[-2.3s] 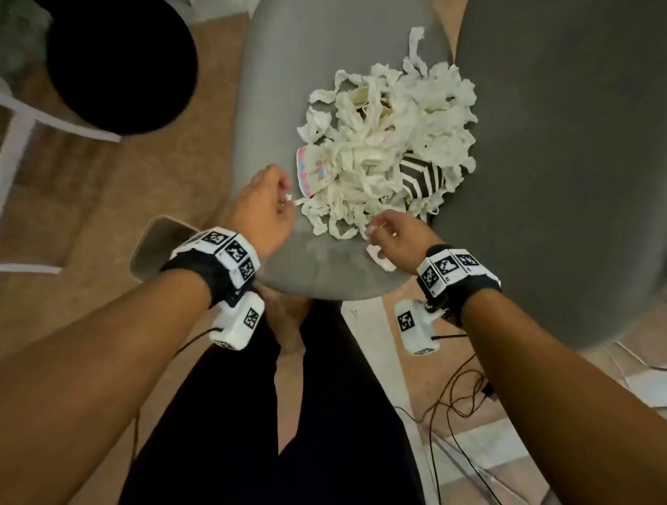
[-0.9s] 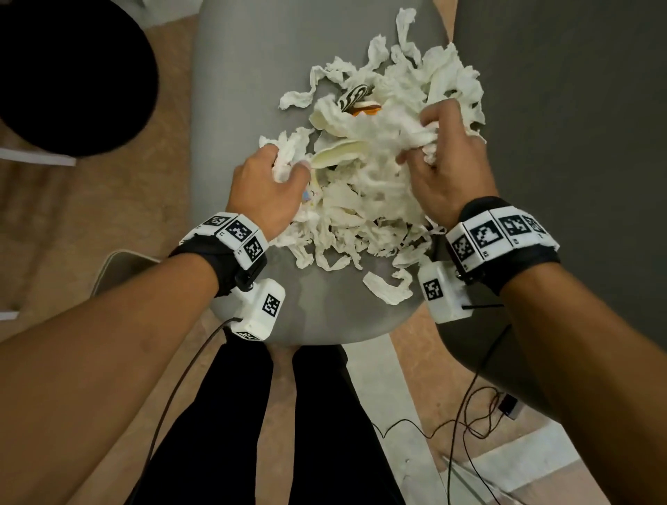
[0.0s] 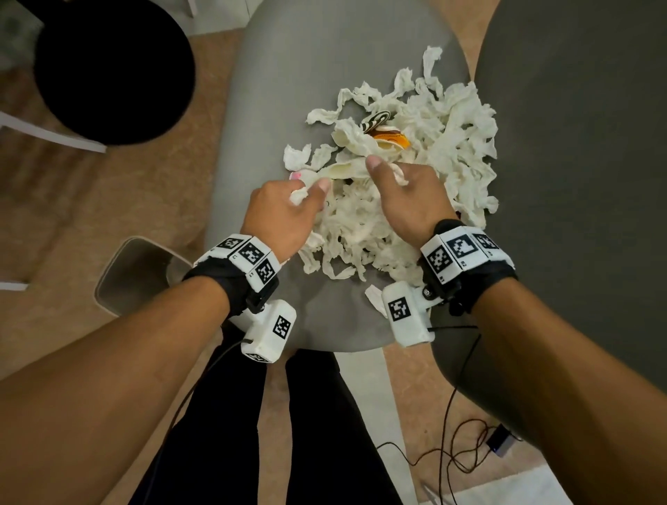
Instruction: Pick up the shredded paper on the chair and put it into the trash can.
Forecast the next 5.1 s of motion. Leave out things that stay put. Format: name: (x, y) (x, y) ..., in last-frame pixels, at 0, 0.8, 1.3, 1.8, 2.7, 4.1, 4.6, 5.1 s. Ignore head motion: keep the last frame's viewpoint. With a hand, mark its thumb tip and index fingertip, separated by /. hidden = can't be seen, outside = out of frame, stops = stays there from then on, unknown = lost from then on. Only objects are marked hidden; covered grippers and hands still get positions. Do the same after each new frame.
pink and blue patterned paper cup: (298, 179) (298, 179) (298, 179) (298, 179) (298, 179) (304, 191) (189, 224) (164, 307)
small wad of shredded paper: (303, 191) (262, 265) (125, 296) (125, 299) hidden hidden hidden hidden
bunch of shredded paper: (396, 174) (324, 221) (131, 299) (144, 291) (145, 315) hidden hidden hidden
crumpled paper scrap: hidden hidden hidden hidden hidden hidden (197, 215) (163, 303)
left hand: (328, 175)/(312, 210) (269, 232)/(269, 256) (120, 294)/(122, 296) (131, 331)/(123, 310) (144, 328)/(143, 318) (289, 209)/(296, 181) (181, 233)/(168, 212) (154, 312)/(146, 309)
right hand: (371, 154)/(380, 191) (331, 206)/(324, 218) (127, 264)/(139, 291) (142, 300)/(149, 273) (139, 299)/(141, 288) (357, 151)/(358, 146) (215, 228)/(215, 218) (166, 313)/(182, 289)

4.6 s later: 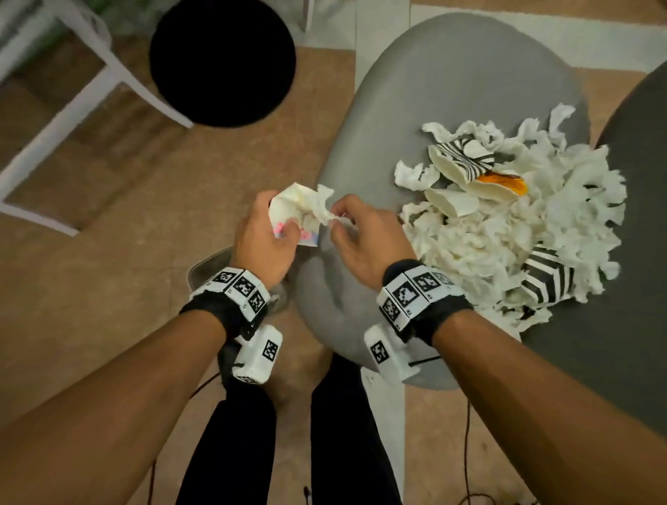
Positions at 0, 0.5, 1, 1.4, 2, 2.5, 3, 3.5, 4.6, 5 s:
pink and blue patterned paper cup: (295, 213) (217, 290) hidden hidden hidden hidden hidden hidden hidden hidden
crumpled paper scrap: (326, 206) (225, 285) (298, 267) hidden hidden hidden hidden hidden hidden hidden
white paper strips: hidden hidden hidden hidden (425, 219) (394, 263) (383, 243) (362, 243) (207, 302) (218, 294)
bunch of shredded paper: hidden hidden hidden hidden (545, 220) (574, 195) (505, 207) (442, 246) (229, 280) (229, 279)
left hand: (290, 221)/(282, 197) (209, 292)/(199, 287) (276, 244)/(283, 241) (433, 270)/(440, 234) (415, 221)/(412, 224) (382, 246)/(399, 249) (371, 247)/(379, 241) (347, 255)/(359, 237) (210, 311)/(202, 293) (203, 303)/(211, 292)
right hand: (334, 223)/(332, 214) (224, 296)/(243, 276) (325, 249)/(324, 250) (465, 241)/(460, 236) (543, 220)/(540, 208) (575, 185)/(570, 183) (494, 212)/(487, 206) (455, 251)/(449, 238) (228, 289)/(241, 269) (224, 302)/(226, 293)

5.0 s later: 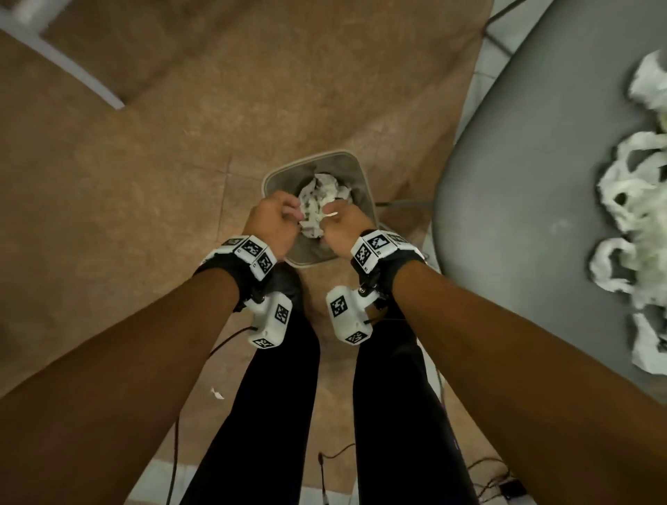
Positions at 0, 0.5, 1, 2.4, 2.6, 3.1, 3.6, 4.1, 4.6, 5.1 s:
small wad of shredded paper: hidden hidden (654, 210) (597, 242) (582, 207) (312, 176) hidden hidden hidden hidden
bunch of shredded paper: hidden hidden outside outside (664, 202) (369, 216) (317, 205) hidden hidden hidden
left hand: (292, 218)/(300, 207) (629, 222)/(637, 197) (616, 203)/(652, 192) (583, 262)/(593, 241) (582, 209)/(587, 188) (317, 179)/(316, 183) (291, 222)/(294, 210) (470, 178)/(474, 175) (664, 352)/outside (592, 239)/(616, 242)
right hand: (320, 223)/(316, 212) outside outside outside outside (408, 168)/(377, 204) (324, 231)/(323, 238) (539, 174)/(523, 173) outside outside

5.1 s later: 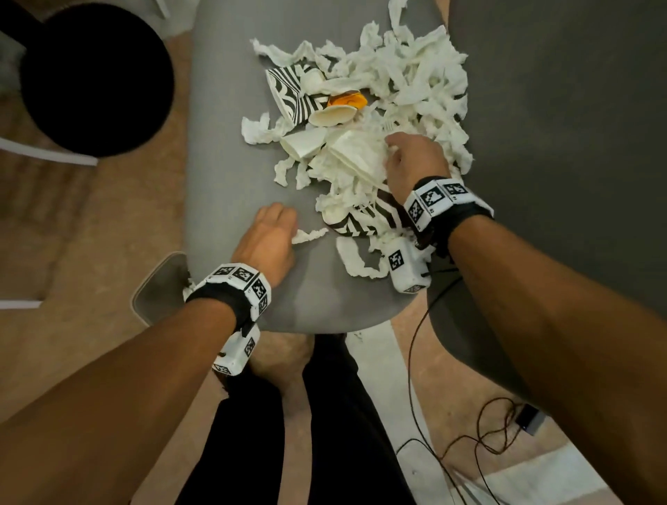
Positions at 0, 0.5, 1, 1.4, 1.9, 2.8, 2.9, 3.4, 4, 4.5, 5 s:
flattened white paper cup: (304, 144) (304, 144) (304, 144) (304, 144) (304, 144) (304, 144) (304, 144) (304, 144) (304, 144) (299, 141) (271, 169)
small wad of shredded paper: (307, 236) (357, 256) (300, 226) (294, 226) (279, 236) (154, 300) (152, 305) (161, 308) hidden hidden hidden
bunch of long paper shreds: hidden (387, 132) (374, 134) (376, 106) (359, 108) (164, 306) (167, 312) (164, 301) hidden hidden hidden
left hand: (274, 243)/(289, 236) (354, 264)/(354, 256) (289, 227)/(289, 232) (282, 227)/(278, 235) (266, 239)/(268, 244) (137, 297)/(150, 304) (136, 306)/(147, 309) (138, 301)/(140, 295) (291, 210)/(295, 196) (294, 151)/(294, 135) (266, 175)/(266, 158)
right hand: (398, 151)/(388, 144) (395, 140)/(386, 130) (369, 147)/(373, 120) (355, 114)/(384, 115) (356, 108)/(381, 119) (140, 284)/(139, 295) (150, 293)/(150, 297) (161, 301)/(174, 284) (318, 157)/(302, 157) (374, 114)/(378, 103) (352, 123)/(349, 112)

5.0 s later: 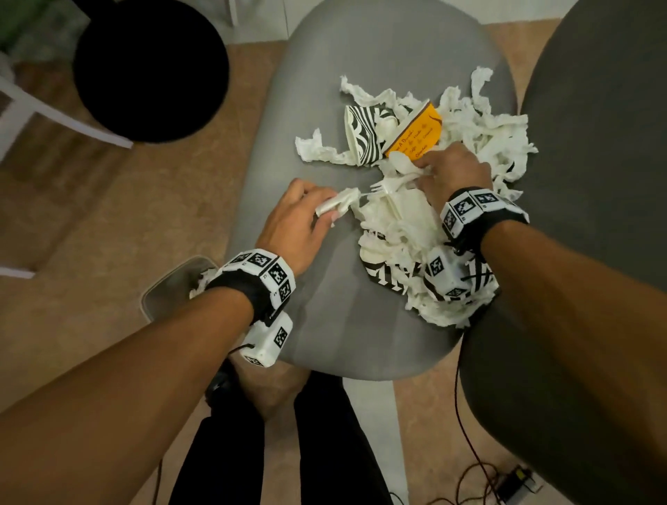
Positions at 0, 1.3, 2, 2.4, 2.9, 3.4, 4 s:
flattened white paper cup: (335, 204) (178, 306) hidden hidden hidden hidden hidden
large bunch of shredded paper: hidden hidden (512, 137) (508, 136) (483, 141) (502, 143) (480, 152)
left hand: (333, 210)/(334, 194) (168, 312)/(173, 305) (420, 249)/(434, 210) (396, 217)/(405, 208) (411, 210)/(418, 179) (430, 209)/(422, 185) (435, 191)/(425, 200)
right hand: (418, 175)/(416, 164) (193, 316)/(193, 303) (489, 172)/(479, 167) (496, 164)/(499, 143) (483, 156)/(486, 156) (504, 157)/(504, 147) (484, 149)/(478, 171)

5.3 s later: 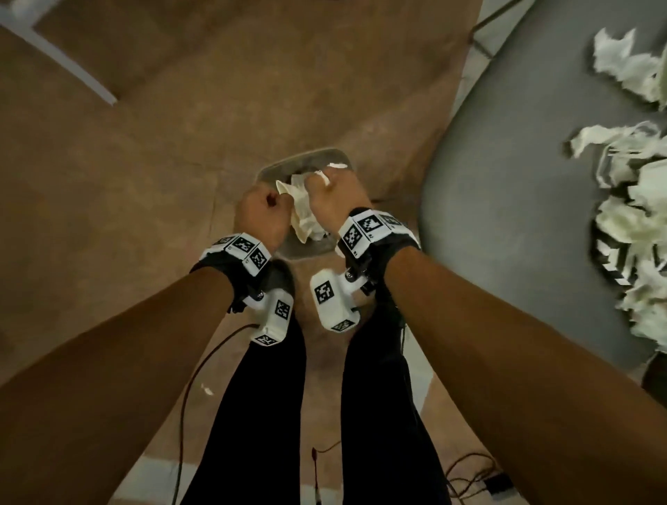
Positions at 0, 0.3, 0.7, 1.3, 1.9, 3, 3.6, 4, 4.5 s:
orange paper cup: outside outside outside outside outside (351, 149) (375, 178) (394, 201) hidden
crushed white paper cup: hidden hidden hidden hidden outside (304, 174) (305, 202) hidden hidden
left hand: (283, 195)/(282, 208) (274, 210)/(280, 216) (293, 183)/(301, 180) (649, 177)/(658, 152) outside (295, 177)/(286, 174) (271, 211)/(275, 200) (382, 133)/(390, 131) outside
right hand: (312, 175)/(309, 193) (291, 176)/(316, 184) (310, 175)/(305, 193) outside outside (363, 161)/(365, 149) (309, 218)/(318, 216) (453, 154)/(434, 157) outside

